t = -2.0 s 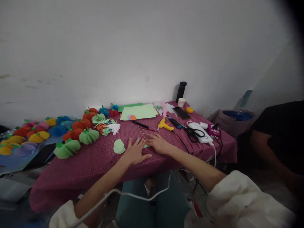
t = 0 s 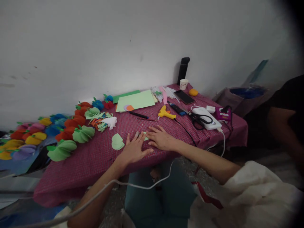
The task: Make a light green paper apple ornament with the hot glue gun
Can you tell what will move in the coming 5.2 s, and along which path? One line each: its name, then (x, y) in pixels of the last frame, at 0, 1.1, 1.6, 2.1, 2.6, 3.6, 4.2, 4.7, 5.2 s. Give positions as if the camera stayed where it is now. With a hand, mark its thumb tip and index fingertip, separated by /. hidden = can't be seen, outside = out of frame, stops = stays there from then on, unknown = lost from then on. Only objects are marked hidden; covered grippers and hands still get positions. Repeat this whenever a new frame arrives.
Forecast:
left hand: (151, 150)/(147, 134) (154, 148)/(147, 132) (154, 154)/(149, 136) (149, 157)/(144, 139) (148, 151)/(146, 137) (146, 144)/(145, 133) (158, 151)/(151, 134) (156, 152)/(151, 142) (157, 157)/(151, 144)
right hand: (149, 143)/(145, 136) (144, 145)/(144, 131) (147, 149)/(145, 133) (150, 151)/(147, 135) (147, 152)/(144, 137) (146, 150)/(143, 133) (163, 120)/(160, 111) (169, 118)/(166, 111) (167, 118)/(164, 114)

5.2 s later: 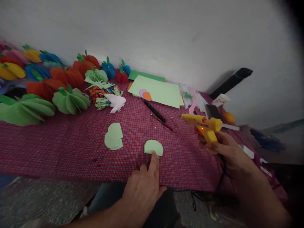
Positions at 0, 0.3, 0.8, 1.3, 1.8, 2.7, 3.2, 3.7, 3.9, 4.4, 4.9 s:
yellow hot glue gun: (204, 125) (185, 139) (176, 142) (175, 144) (173, 144) (175, 141) (173, 143) (173, 146) (173, 143) (172, 138) (177, 137)
right hand: (202, 143)/(197, 133) (186, 158)/(175, 150) (176, 154)/(172, 155) (173, 157)/(173, 160) (172, 157)/(172, 160) (172, 153)/(175, 158) (170, 155)/(174, 162) (171, 158)/(176, 166) (170, 156)/(174, 161) (170, 151)/(174, 157) (173, 148)/(178, 156)

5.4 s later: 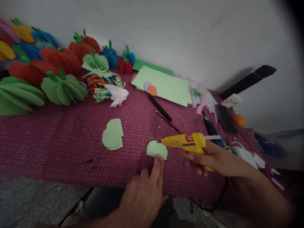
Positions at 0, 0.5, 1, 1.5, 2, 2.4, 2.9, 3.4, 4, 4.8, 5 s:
yellow hot glue gun: (190, 142) (184, 142) (190, 144) (195, 148) (195, 146) (197, 149) (202, 157) (202, 163) (200, 155) (200, 156) (199, 152)
left hand: (163, 194)/(162, 161) (168, 199)/(160, 161) (167, 197)/(161, 161) (166, 196)/(160, 161) stops
right hand: (186, 156)/(188, 163) (180, 156)/(185, 162) (185, 156)/(189, 162) (191, 161)/(194, 167) (190, 159)/(195, 166) (193, 162)/(196, 168) (197, 172)/(203, 178) (199, 180)/(206, 186) (197, 170)/(202, 177) (198, 172)/(206, 178) (196, 167)/(202, 173)

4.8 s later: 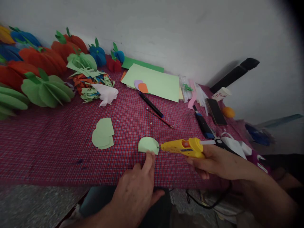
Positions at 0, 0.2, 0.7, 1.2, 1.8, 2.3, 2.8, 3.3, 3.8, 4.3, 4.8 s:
yellow hot glue gun: (188, 148) (187, 144) (181, 138) (174, 136) (167, 142) (190, 141) (192, 135) (194, 129) stops
folded light green paper piece: (105, 128) (105, 128) (105, 128) (105, 128) (105, 128) (105, 128) (108, 129) (117, 130) (158, 141) (155, 140) (151, 140)
left hand: (157, 188)/(152, 157) (157, 187)/(152, 157) (157, 188)/(153, 157) (156, 189)/(153, 158) (153, 186)/(152, 162) (152, 185)/(153, 160) (106, 140)/(110, 124) (104, 139)/(117, 134) (146, 146)/(150, 129) (146, 135)/(148, 123) (146, 138)/(145, 120)
right hand: (186, 163)/(194, 168) (184, 158)/(190, 164) (178, 151)/(183, 157) (171, 149)/(171, 151) (166, 158)/(176, 163) (184, 159)/(181, 157) unknown

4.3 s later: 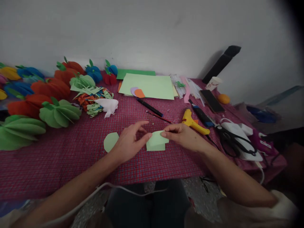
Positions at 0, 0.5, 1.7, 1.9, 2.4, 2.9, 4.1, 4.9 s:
folded light green paper piece: (159, 137) (155, 138) (167, 121) (161, 133) (155, 140) stops
left hand: (150, 135)/(149, 124) (151, 138)/(146, 122) (148, 156)/(154, 147) (136, 149)/(142, 143) (136, 150)/(147, 141) (137, 150)/(149, 141) (138, 151)/(148, 143) (139, 152)/(147, 144)
right hand: (161, 135)/(161, 139) (158, 135)/(161, 138) (171, 118)/(172, 120) (166, 130)/(167, 132) (158, 136)/(159, 139) (158, 137)/(159, 139) (158, 139)/(159, 140) (158, 140)/(159, 142)

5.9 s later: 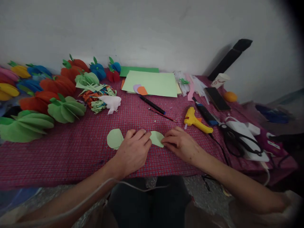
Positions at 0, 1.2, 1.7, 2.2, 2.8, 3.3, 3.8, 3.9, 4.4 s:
left hand: (148, 149)/(151, 144) (156, 152)/(159, 141) (144, 132)/(143, 121) (142, 131)/(149, 126) (153, 142)/(153, 130) (153, 143)/(152, 132) (151, 144)/(151, 136) (151, 144)/(152, 134) (153, 135)/(152, 138)
right hand: (164, 143)/(161, 145) (168, 148)/(159, 142) (176, 136)/(172, 130) (162, 148)/(159, 134) (172, 136)/(162, 127) (162, 141)/(156, 128) (159, 145)/(151, 131) (160, 146)/(151, 134) (154, 139)/(158, 138)

